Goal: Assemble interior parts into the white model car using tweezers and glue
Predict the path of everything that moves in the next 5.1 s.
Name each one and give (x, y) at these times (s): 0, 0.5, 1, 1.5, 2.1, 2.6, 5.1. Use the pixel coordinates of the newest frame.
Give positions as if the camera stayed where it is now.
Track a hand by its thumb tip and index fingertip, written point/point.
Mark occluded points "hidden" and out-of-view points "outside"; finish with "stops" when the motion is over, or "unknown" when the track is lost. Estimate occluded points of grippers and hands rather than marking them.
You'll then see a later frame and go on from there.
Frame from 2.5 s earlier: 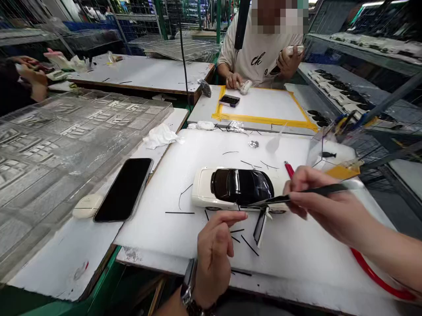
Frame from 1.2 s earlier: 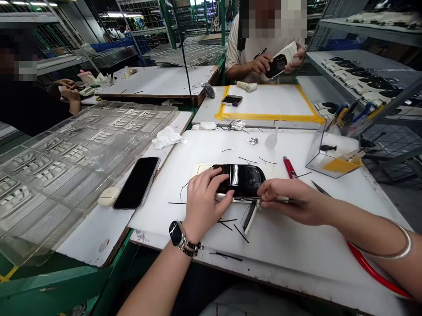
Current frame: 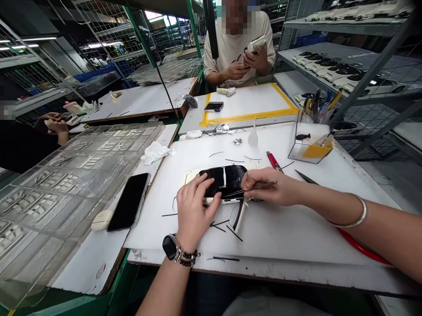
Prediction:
metal tweezers: (256, 186) (256, 186) (256, 186) (257, 186) (281, 173) (258, 192) (258, 194)
right hand: (246, 197)/(255, 194) (246, 196)/(255, 194) (247, 196)/(256, 194) (247, 196)/(257, 194) (274, 181)/(283, 176) (249, 198)/(254, 201) (239, 203)/(238, 205)

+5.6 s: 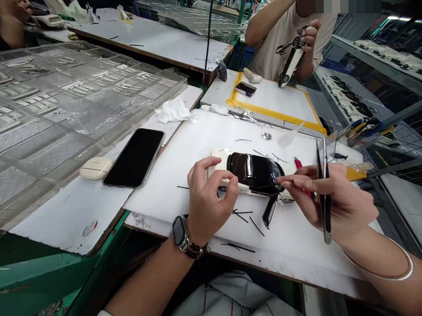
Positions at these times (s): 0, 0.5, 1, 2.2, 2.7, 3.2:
white model car with black roof: (252, 175) (252, 175) (256, 173) (216, 114) (215, 98) (214, 102)
metal tweezers: (324, 190) outside outside hidden hidden (384, 195)
left hand: (233, 178)/(234, 180) (278, 227)/(263, 187) (248, 184)/(255, 154) (226, 123)/(216, 82) (255, 111)/(258, 103) (253, 130)/(250, 135)

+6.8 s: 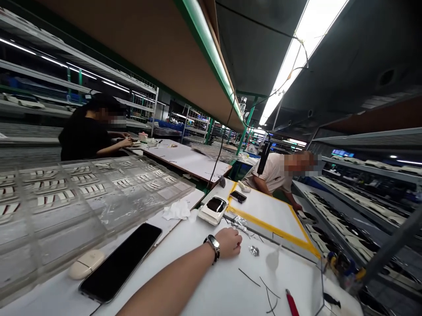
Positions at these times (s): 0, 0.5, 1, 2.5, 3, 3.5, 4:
white model car with black roof: hidden hidden outside (282, 298) (289, 307) outside outside
left hand: (242, 249)/(238, 245) (241, 247)/(239, 243) (238, 220)/(236, 219) (238, 275)/(232, 278) (264, 284)/(269, 255) outside/(233, 267) outside/(234, 276)

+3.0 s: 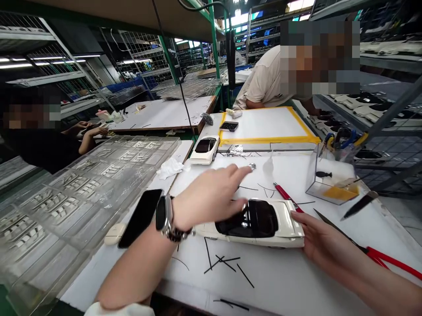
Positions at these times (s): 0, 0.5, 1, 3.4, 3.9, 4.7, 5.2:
white model car with black roof: (249, 223) (256, 224) (256, 226) (221, 217) (219, 220) (220, 222) (217, 229)
metal tweezers: (359, 205) (359, 205) (359, 205) (320, 225) (267, 251) (262, 228) (278, 247)
left hand: (245, 198)/(251, 171) (233, 241)/(223, 193) (219, 248)/(224, 199) (209, 257)/(200, 218) (200, 260)/(197, 220) (202, 264)/(195, 220) (214, 231)/(225, 224)
right hand: (287, 214)/(278, 206) (290, 222)/(279, 206) (289, 222)/(280, 212) (311, 228)/(304, 223) (255, 247)/(249, 249) (259, 231)/(247, 237) (271, 254)/(257, 262)

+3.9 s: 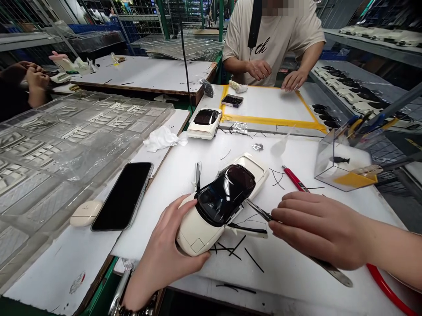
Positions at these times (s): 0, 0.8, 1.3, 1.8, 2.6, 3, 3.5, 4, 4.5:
white model car with black roof: (223, 202) (226, 205) (231, 213) (230, 206) (228, 205) (225, 207) (221, 209) stops
metal tweezers: (297, 241) (292, 220) (345, 259) (369, 222) (310, 212) (279, 214) (311, 136) (264, 144) (265, 150)
left hand: (199, 246)/(198, 201) (203, 251)/(197, 201) (227, 216)/(242, 208) (249, 217)/(251, 221) (247, 227)/(247, 227) (246, 230)/(247, 230) (248, 231)/(250, 233) (253, 231)/(252, 231) (254, 232)/(254, 232)
right hand: (289, 237)/(273, 238) (287, 217)/(274, 224) (312, 245)/(306, 259) (332, 220)/(336, 220) (295, 212)/(296, 218) (260, 213)/(255, 220) (296, 145)/(306, 141) (258, 145)/(263, 145) (260, 152)/(262, 154)

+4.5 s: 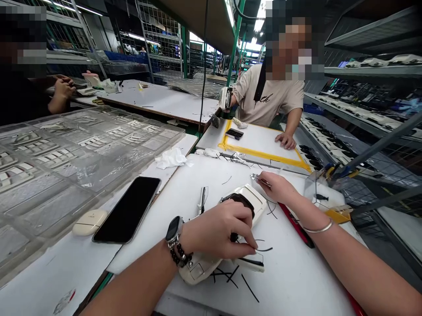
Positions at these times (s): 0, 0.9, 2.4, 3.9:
white model car with black roof: (226, 230) (225, 230) (239, 231) (241, 229)
metal tweezers: (262, 181) (263, 179) (321, 232) (327, 230)
left hand: (256, 252)/(256, 252) (256, 253)/(255, 255) (262, 225)/(264, 228) (262, 228)/(265, 208)
right hand: (258, 182)/(259, 183) (259, 180)/(259, 182) (322, 232)/(335, 236) (325, 231)/(341, 234)

